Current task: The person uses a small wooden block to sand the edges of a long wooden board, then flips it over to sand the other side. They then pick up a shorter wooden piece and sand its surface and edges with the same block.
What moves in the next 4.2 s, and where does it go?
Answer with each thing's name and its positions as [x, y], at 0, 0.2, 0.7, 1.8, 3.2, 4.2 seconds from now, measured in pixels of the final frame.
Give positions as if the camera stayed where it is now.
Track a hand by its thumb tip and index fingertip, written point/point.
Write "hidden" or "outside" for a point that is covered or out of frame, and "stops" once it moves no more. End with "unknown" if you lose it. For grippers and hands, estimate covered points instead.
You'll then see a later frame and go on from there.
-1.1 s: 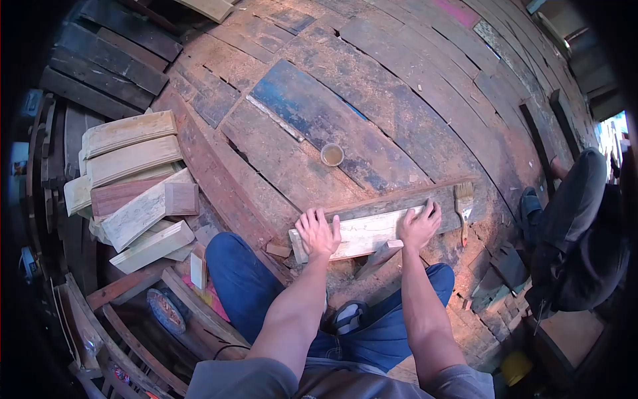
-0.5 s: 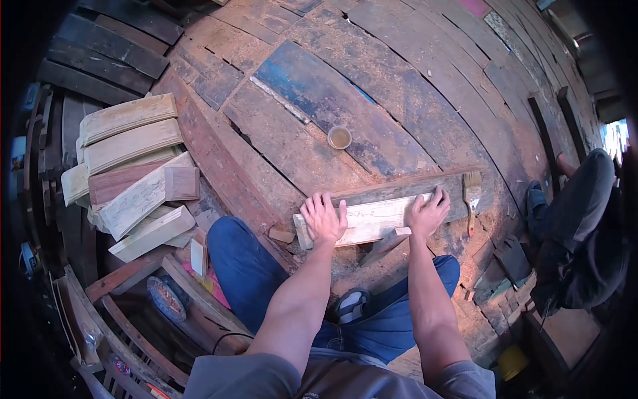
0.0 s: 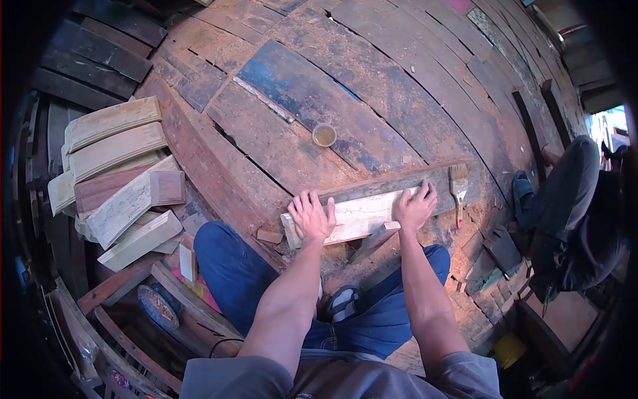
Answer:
small reddish-brown wooden sanding block: [376, 241] [376, 241] [376, 237] [352, 209] [337, 202] [346, 199]
left hand: [331, 200]/[315, 194] [333, 200]/[316, 193] [384, 251]/[374, 233] [356, 226]/[363, 198] [335, 217]/[347, 197] [342, 211]/[354, 191]

